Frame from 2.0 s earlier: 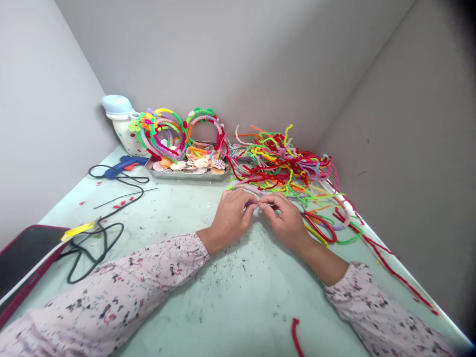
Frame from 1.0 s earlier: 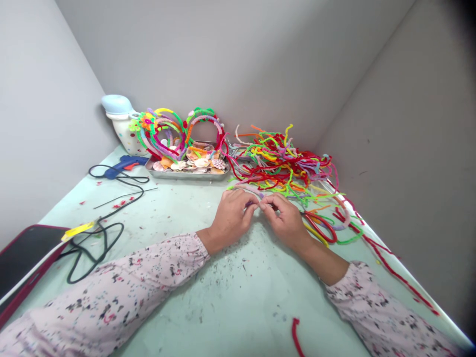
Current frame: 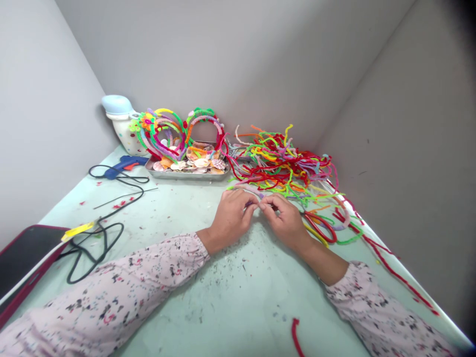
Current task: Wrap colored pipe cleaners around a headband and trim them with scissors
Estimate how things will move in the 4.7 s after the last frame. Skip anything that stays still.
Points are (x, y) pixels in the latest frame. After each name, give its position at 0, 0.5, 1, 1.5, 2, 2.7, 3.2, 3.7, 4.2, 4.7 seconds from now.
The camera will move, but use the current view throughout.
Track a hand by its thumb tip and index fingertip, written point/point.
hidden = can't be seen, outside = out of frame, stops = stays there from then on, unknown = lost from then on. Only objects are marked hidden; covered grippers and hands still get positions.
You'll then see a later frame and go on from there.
pink and lilac wrapped headband: (254, 191) (254, 192) (254, 191) (255, 191) (255, 191) (256, 190) (256, 186) (256, 179) stops
light pink pipe cleaner: (260, 201) (260, 202) (260, 202) (262, 204) (262, 204) (262, 201) (260, 189) (261, 184) (266, 183) (268, 187)
left hand: (256, 205)/(258, 206) (256, 205)/(258, 205) (257, 206)/(258, 205) (256, 206)/(258, 205) (256, 206)/(258, 205) (255, 202)/(261, 200) (244, 192)/(251, 189) (255, 202)/(259, 200) stops
right hand: (263, 205)/(260, 208) (262, 205)/(260, 205) (264, 205)/(261, 207) (261, 206)/(259, 206) (262, 206)/(260, 207) (262, 205)/(261, 202) (270, 200)/(271, 190) (260, 207)/(256, 198) (268, 202)/(268, 200) (270, 202)/(267, 201)

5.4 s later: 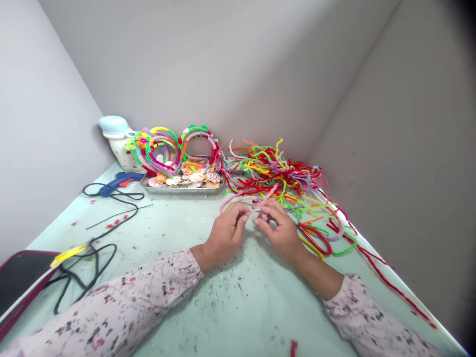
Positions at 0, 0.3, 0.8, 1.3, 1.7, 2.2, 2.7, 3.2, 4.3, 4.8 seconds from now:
light pink pipe cleaner: (266, 198) (270, 201) (271, 216) (271, 218) (272, 220) (276, 223) (276, 229) (274, 225) (268, 211) (267, 209)
right hand: (256, 219)/(254, 210) (253, 223)/(256, 208) (254, 220)/(256, 219) stops

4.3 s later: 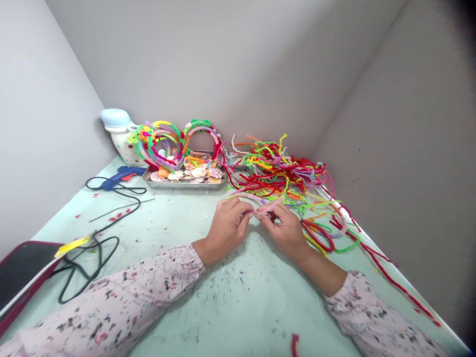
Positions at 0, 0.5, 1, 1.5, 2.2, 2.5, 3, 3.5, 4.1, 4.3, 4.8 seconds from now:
light pink pipe cleaner: (270, 206) (269, 205) (268, 201) (268, 196) (267, 195) (268, 195) (265, 195) (262, 196) (259, 201) stops
right hand: (259, 215)/(259, 216) (259, 214)/(258, 213) (260, 212)/(260, 214) (263, 211)/(260, 212) stops

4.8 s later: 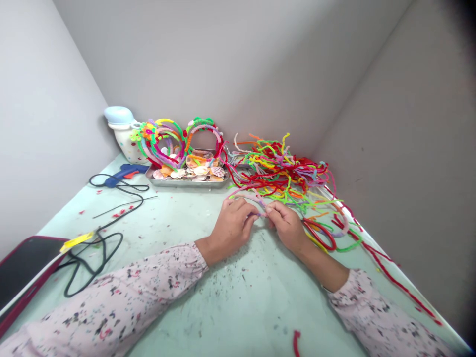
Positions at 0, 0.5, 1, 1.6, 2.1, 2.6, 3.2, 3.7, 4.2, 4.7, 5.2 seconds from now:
light pink pipe cleaner: (260, 201) (261, 202) (261, 195) (259, 195) (259, 199) (259, 201) (258, 204) (258, 204) (258, 205) (258, 210) (258, 211)
right hand: (268, 208)/(269, 218) (268, 207)/(267, 217) (268, 208)/(268, 207) (267, 208)/(265, 204) (266, 207)/(263, 204) (266, 208)/(263, 205) (266, 208)/(262, 207) stops

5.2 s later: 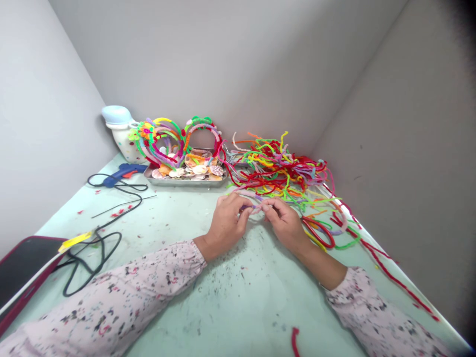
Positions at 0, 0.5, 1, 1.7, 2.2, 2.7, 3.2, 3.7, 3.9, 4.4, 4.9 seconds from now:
light pink pipe cleaner: (257, 209) (262, 218) (262, 218) (262, 218) (263, 219) (262, 219) (263, 219) (263, 220) (265, 224) (263, 222) (261, 220)
right hand: (264, 206)/(260, 208) (265, 206)/(261, 210) (266, 205)/(262, 211) (265, 205)/(262, 211) (266, 205)/(262, 212) (265, 205)/(262, 213) (266, 205)/(264, 215) (267, 204)/(265, 215) (267, 204)/(267, 217) (268, 205)/(261, 210) (265, 209)/(261, 207)

